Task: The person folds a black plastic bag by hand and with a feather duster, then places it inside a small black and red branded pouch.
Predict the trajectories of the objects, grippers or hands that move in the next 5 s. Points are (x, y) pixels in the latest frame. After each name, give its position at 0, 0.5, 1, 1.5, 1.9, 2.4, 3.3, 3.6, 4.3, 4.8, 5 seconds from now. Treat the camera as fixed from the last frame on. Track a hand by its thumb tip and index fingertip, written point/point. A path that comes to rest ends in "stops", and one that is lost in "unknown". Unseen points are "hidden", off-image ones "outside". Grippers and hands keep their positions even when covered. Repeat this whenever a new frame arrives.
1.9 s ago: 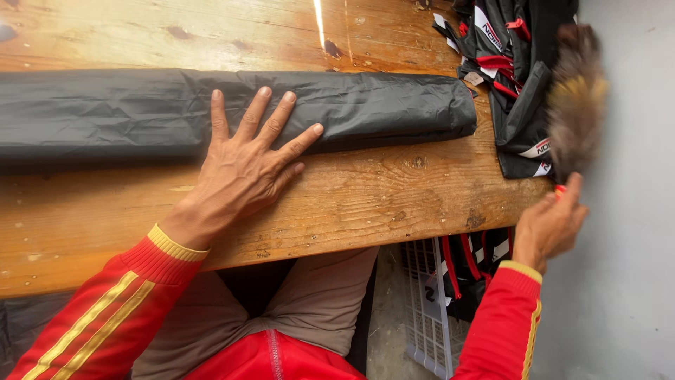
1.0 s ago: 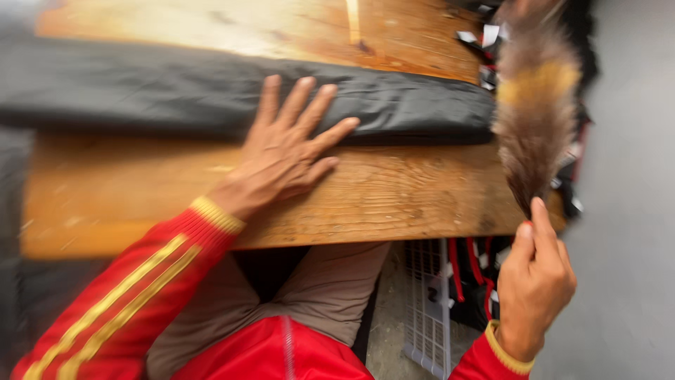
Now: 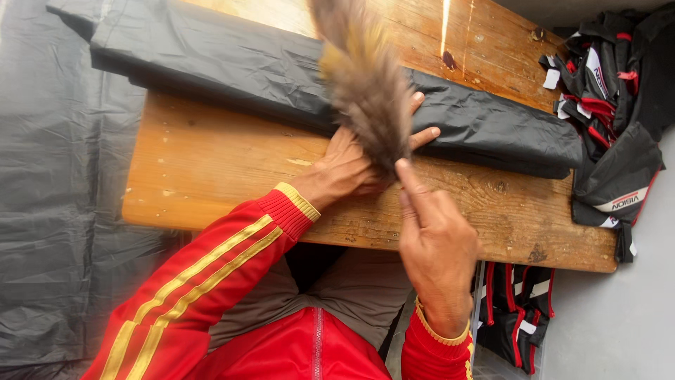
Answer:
black folded plastic bag: (316, 90) (316, 90) (316, 90) (329, 88) (372, 92) (304, 42) (325, 77) (380, 100) (353, 112) (348, 114) (353, 119)
feather duster with red handle: (369, 97) (606, 166) (582, 130) (564, 136) stops
left hand: (406, 164)/(437, 137) (418, 173)/(452, 134) (426, 175)/(452, 132) (421, 176)/(440, 126) (405, 181)/(422, 125) (386, 169)/(385, 108) (274, 190)/(235, 133) (375, 261)/(377, 237) (377, 17)/outside outside (452, 36)/outside
right hand: (401, 202)/(400, 168) (580, 244)/(598, 226) (597, 210)/(617, 207) (544, 137)/(549, 159) (613, 93)/(674, 96) (234, 46)/outside (331, 157)/(292, 143) (367, 225)/(396, 168) (389, 223)/(399, 186) (396, 219)/(395, 187) (402, 217)/(398, 188)

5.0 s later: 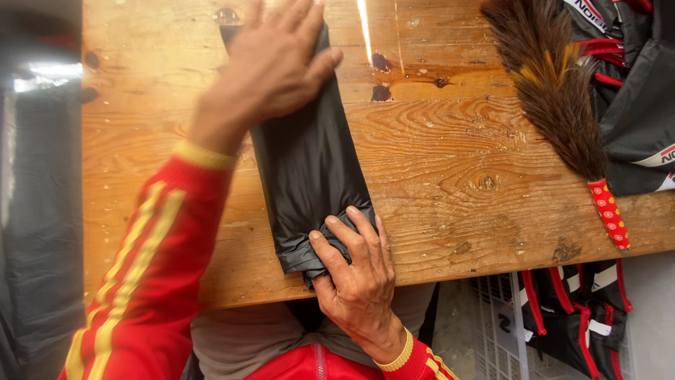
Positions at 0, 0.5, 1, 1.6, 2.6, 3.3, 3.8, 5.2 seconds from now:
black folded plastic bag: (308, 150) (313, 164) (306, 168) (319, 171) (333, 187) (332, 168) (331, 167) (344, 165)
left hand: (333, 54)/(316, 8) (338, 79)/(317, 64) (316, 183)/(334, 133) (300, 330)/(309, 248) (276, 370)/(284, 250) (297, 248)/(293, 213) (295, 231)/(288, 201) (317, 214)/(289, 192)
right hand: (333, 266)/(315, 238) (292, 300)/(320, 244) (338, 287)/(321, 264) (359, 307)/(320, 285) (312, 262)/(313, 253) (356, 264)/(380, 171) (332, 288)/(382, 193) (306, 130)/(314, 80)

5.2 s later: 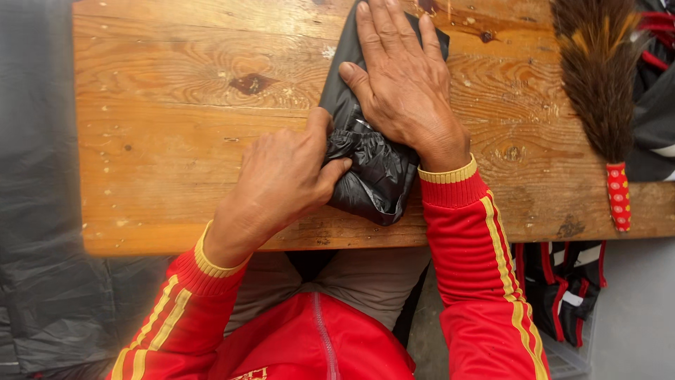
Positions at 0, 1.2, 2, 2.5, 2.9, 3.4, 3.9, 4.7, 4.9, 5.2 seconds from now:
black folded plastic bag: (378, 118) (385, 131) (399, 137) (409, 97) (427, 104) (392, 95) (380, 74) (364, 76) (357, 65) (345, 62)
left hand: (347, 168)/(318, 141) (355, 158)/(337, 143) (380, 171)/(395, 123) (369, 189)/(381, 125) (437, 80)/(399, 83) (405, 65)/(375, 11) (406, 65)/(387, 16) (371, 111)/outside (367, 104)/outside (347, 114)/outside
right hand: (345, 72)/(362, 11) (384, 223)/(385, 177) (406, 229)/(387, 169) (429, 160)/(425, 159) (440, 130)/(477, 93) (409, 63)/(420, 45) (442, 38)/(421, 63) (416, 84)/(444, 50) (410, 75)/(426, 34) (408, 133)/(413, 22)

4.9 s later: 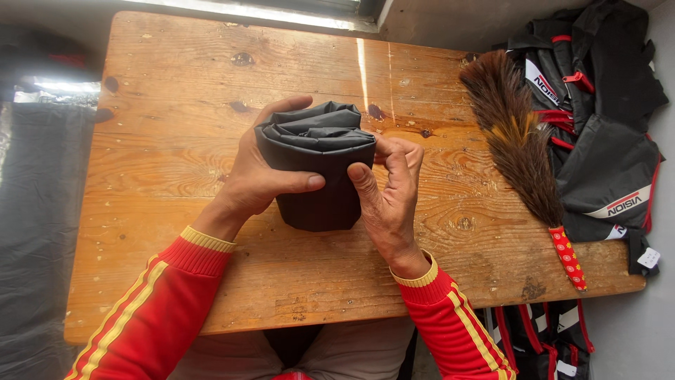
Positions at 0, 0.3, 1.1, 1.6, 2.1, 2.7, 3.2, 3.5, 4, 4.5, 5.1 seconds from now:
black folded plastic bag: (317, 164) (307, 163) (317, 168) (315, 163) (344, 178) (316, 187) (377, 118) (371, 128) (369, 136) (371, 134) (640, 264)
left hand: (326, 191)/(307, 101) (309, 199)/(298, 94) (324, 169)/(295, 107) (309, 193)/(319, 126) (331, 242)/(348, 121) (304, 214)/(334, 156) (399, 116)/(357, 98) (388, 113)/(359, 108) (369, 111)/(361, 113) (362, 106)/(353, 107) (527, 237)/(528, 223)
right hand: (355, 170)/(367, 141) (356, 212)/(356, 134) (353, 192)/(342, 149) (337, 196)/(356, 157) (402, 176)/(406, 150) (370, 172)/(366, 121) (425, 108)/(416, 114) (419, 110)/(394, 121) (408, 111)/(403, 140) (394, 145)/(389, 108) (640, 266)/(672, 259)

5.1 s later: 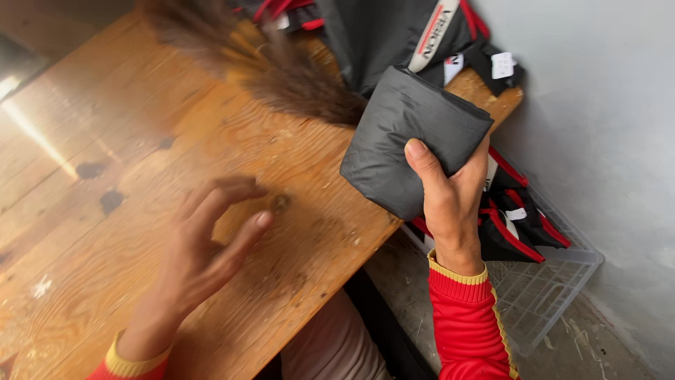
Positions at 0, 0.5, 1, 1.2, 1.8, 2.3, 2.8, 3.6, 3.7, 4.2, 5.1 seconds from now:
black folded plastic bag: (413, 139) (428, 129) (384, 134) (265, 189) outside outside outside (16, 335) (12, 338) stops
black and red VISION zip pouch: (395, 30) (387, 10) (39, 202) outside outside outside outside outside outside outside outside
left hand: (270, 220)/(264, 199) (388, 49)/(377, 57) outside outside outside outside outside outside outside outside outside
right hand: (406, 149)/(445, 103) (441, 126)/(463, 90) (390, 138)/(422, 101) (257, 200)/(297, 143) outside outside outside outside outside outside outside

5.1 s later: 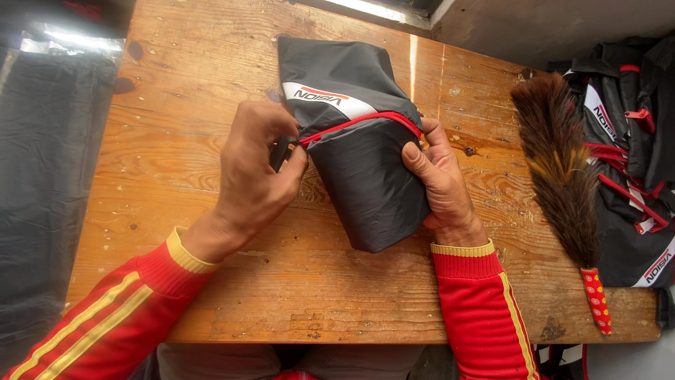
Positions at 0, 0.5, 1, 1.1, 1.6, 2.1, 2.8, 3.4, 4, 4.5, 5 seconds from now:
black folded plastic bag: (368, 182) (366, 179) (368, 177) (369, 177) (372, 178) (380, 190) (340, 202) (342, 189) (345, 177) (361, 188) (371, 153)
black and red VISION zip pouch: (343, 87) (336, 90) (339, 91) (338, 91) (343, 90) (358, 83) (336, 94) (343, 141) (356, 108) (365, 136) (375, 139)
left hand: (297, 147)/(297, 143) (299, 152)/(313, 143) (306, 158)/(296, 157) (304, 158)/(299, 157) (311, 156)/(325, 146) (333, 178)/(343, 179) (333, 200)/(309, 108) (325, 228)/(331, 129) (312, 170)/(331, 115) (328, 182)/(344, 142) (331, 172)/(323, 137)
right hand: (407, 154)/(413, 132) (405, 156)/(414, 122) (405, 152)/(415, 125) (404, 152)/(415, 125) (401, 147)/(413, 131) (415, 136)/(424, 131) (370, 211)/(411, 127) (359, 219)/(367, 172) (364, 189)/(388, 125) (401, 159)/(408, 139) (401, 184)/(424, 134)

